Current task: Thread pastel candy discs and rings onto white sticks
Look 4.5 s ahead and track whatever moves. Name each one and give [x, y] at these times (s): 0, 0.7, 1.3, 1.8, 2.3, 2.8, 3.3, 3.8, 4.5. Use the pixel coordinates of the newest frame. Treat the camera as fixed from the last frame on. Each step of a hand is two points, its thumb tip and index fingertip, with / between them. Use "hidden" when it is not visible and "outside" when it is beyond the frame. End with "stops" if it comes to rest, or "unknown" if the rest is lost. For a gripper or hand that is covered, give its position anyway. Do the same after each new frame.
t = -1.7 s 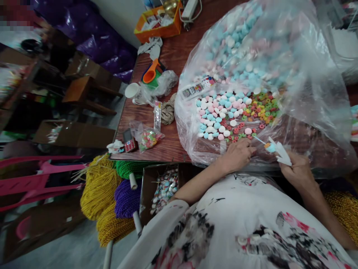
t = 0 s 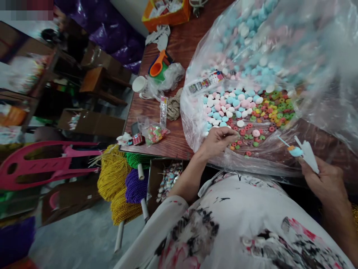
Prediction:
bunch of white sticks: [310, 157] [326, 154] [296, 155] [289, 158] [305, 149] [340, 159] [317, 157] [320, 161] [316, 159]
candy skewer with orange ring: [294, 150] [300, 148] [276, 147] [270, 149] [273, 141] [307, 142] [290, 143] stops
red candy ring: hidden hidden hidden [266, 147] [273, 139] [308, 140] [289, 141] stops
left hand: [240, 137]/[238, 138] [268, 131]/[272, 131] [266, 135]/[265, 131] [269, 150]/[264, 130] [257, 141]/[260, 133] [230, 115]/[232, 110] [227, 116]/[230, 110] [238, 126]/[238, 126] [241, 130]/[246, 129]
right hand: [301, 163]/[298, 161] [302, 159]/[300, 162] [283, 161]/[282, 165] [273, 161]/[274, 167] [274, 150]/[275, 161] [296, 153]/[297, 156] [288, 151]/[287, 158] [289, 153]/[286, 160] [288, 152]/[285, 155]

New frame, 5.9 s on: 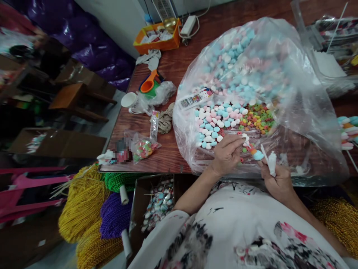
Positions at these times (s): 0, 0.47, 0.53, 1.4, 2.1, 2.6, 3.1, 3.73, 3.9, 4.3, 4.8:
bunch of white sticks: [272, 164] [272, 162] [273, 162] [279, 164] [308, 151] [296, 153] [283, 154] [293, 155] [293, 155] [288, 156] [289, 157]
candy skewer with orange ring: [256, 153] [254, 153] [254, 154] [256, 154] [285, 143] [273, 147] [266, 150] [279, 150] [279, 150] [276, 151] [277, 152]
white candy disc: [246, 140] [241, 140] [242, 142] [255, 144] [282, 137] [270, 141] [262, 144] [275, 144] [275, 144] [271, 145] [272, 146]
left hand: [242, 145]/[248, 141] [248, 145]/[247, 135] [247, 146]/[249, 135] [253, 148]/[259, 138] [244, 125]/[251, 122] [248, 132]/[253, 132] [249, 138]/[247, 139] [245, 134]/[246, 138] [244, 132]/[244, 136] [242, 136]/[246, 134] [236, 143]/[239, 141]
right hand: [261, 168]/[256, 166] [257, 165]/[256, 169] [256, 164]/[257, 170] [257, 162]/[254, 170] [282, 152]/[280, 161] [273, 155]/[273, 165] [268, 158]/[269, 167] [282, 160]/[281, 161] [282, 159]/[280, 162] [282, 162]/[278, 162] [282, 162]/[282, 167]

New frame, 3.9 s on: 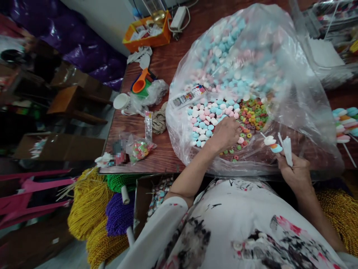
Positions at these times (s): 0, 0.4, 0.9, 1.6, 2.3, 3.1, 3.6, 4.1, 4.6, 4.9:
bunch of white sticks: [288, 151] [283, 152] [284, 153] [284, 154] [284, 155] [280, 156] [268, 152] [275, 156] [272, 158] [274, 160]
candy skewer with orange ring: [274, 146] [271, 147] [272, 148] [272, 148] [269, 150] [256, 150] [254, 149] [254, 151] [254, 153] [255, 154]
white candy disc: [270, 140] [266, 142] [267, 143] [267, 143] [264, 145] [251, 145] [251, 145] [251, 146] [252, 149] [254, 151]
orange-red candy ring: hidden hidden hidden hidden hidden [240, 135] [243, 139] [245, 143] [247, 148] [251, 150]
left hand: [238, 130]/[239, 133] [237, 134]/[241, 131] [230, 140]/[234, 138] [230, 134]/[230, 134] [240, 137]/[239, 140] [242, 139]/[239, 134] [246, 145]/[245, 138] [244, 140]/[247, 134] [250, 147]/[250, 144] [256, 152]/[256, 150]
right hand: [277, 156]/[275, 158] [276, 158]/[273, 158] [277, 158]/[277, 164] [277, 159]/[274, 160] [273, 161]/[271, 163] [259, 158]/[261, 166] [256, 158]/[259, 167] [255, 159]/[258, 169] stops

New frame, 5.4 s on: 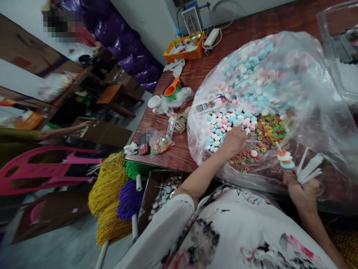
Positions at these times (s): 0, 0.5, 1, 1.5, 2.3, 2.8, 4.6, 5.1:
bunch of white sticks: [310, 170] [302, 174] [299, 175] [298, 182] [286, 178] [281, 175] hidden [306, 164]
candy skewer with orange ring: [286, 162] [281, 164] [280, 165] [274, 168] [270, 168] [269, 168] hidden hidden
white candy disc: [284, 157] [278, 159] [277, 161] [271, 163] [266, 164] [266, 163] hidden hidden
white candy disc: hidden hidden [243, 136] [248, 146] [253, 148] [255, 148] hidden hidden
orange-red candy ring: [282, 153] [275, 156] [274, 157] [267, 160] [263, 161] [262, 160] hidden hidden
left hand: [246, 137]/[243, 136] [238, 137]/[238, 140] [242, 139]/[243, 133] [253, 151]/[250, 143] [253, 153]/[252, 144] [255, 156]/[256, 147] [229, 154]/[232, 152] [222, 137]/[224, 138]
right hand: [283, 170]/[285, 181] [279, 172]/[282, 184] [277, 172]/[278, 178] [275, 175]/[278, 187] [271, 178]/[274, 189] [269, 177]/[270, 186] unknown

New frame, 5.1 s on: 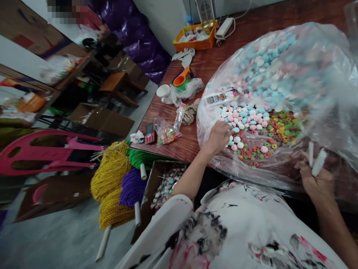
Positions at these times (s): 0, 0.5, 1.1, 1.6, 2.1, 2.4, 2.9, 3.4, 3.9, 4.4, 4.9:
bunch of white sticks: [319, 162] [334, 168] [336, 169] [312, 169] [289, 169] [285, 170] [288, 173] [291, 172] [295, 169] [309, 172] [327, 169]
candy skewer with green ring: hidden [314, 155] [308, 149] [291, 153] [274, 158] [270, 157] [269, 158] [269, 161] [270, 159] [287, 159] [301, 153]
blue candy disc: hidden hidden hidden hidden [259, 143] [257, 140] [258, 143] [262, 145] [267, 142] [289, 159] [302, 155]
left hand: [233, 130]/[234, 131] [239, 135]/[241, 134] [236, 131]/[238, 134] [236, 136]/[242, 137] [263, 150]/[259, 141] [262, 148]/[257, 140] [262, 150]/[257, 143] [259, 151]/[263, 152] [267, 148]/[269, 139] [283, 161]/[292, 160] [268, 131]/[269, 132]
right hand: [299, 163]/[295, 162] [306, 161]/[299, 155] [307, 160]/[301, 156] unknown

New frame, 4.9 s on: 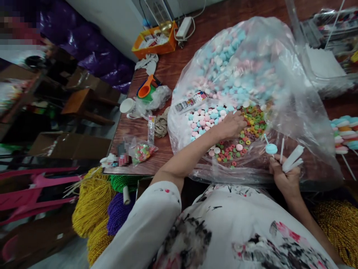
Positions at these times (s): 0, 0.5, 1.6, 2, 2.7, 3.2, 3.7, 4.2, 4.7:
bunch of white sticks: [293, 159] [261, 163] [258, 160] [265, 170] [274, 164] [279, 161] [277, 164] [259, 171] [258, 172]
candy skewer with green ring: [270, 147] [247, 152] [246, 154] [246, 161] [260, 156] [269, 154] [267, 154] [249, 161] [250, 161]
blue candy disc: [271, 149] [248, 153] [247, 156] [251, 160] [262, 157] [270, 155] [269, 156] [251, 163] [252, 162]
pale pink candy disc: hidden hidden hidden hidden hidden hidden [225, 137] [227, 149] [229, 150]
green candy ring: hidden [230, 141] [231, 148] [241, 162] [258, 156] [268, 153] [266, 154] [248, 161] [249, 160]
left hand: [240, 130]/[242, 131] [233, 147]/[226, 142] [230, 152]/[230, 146] [243, 165]/[245, 158] [211, 148]/[213, 147] [212, 150]/[216, 150] [225, 139]/[226, 139] [230, 155]/[229, 145] [233, 154]/[230, 147]
right hand: [271, 159]/[267, 159] [257, 169]/[250, 165] [257, 166]/[251, 164] [256, 171]/[252, 172] unknown

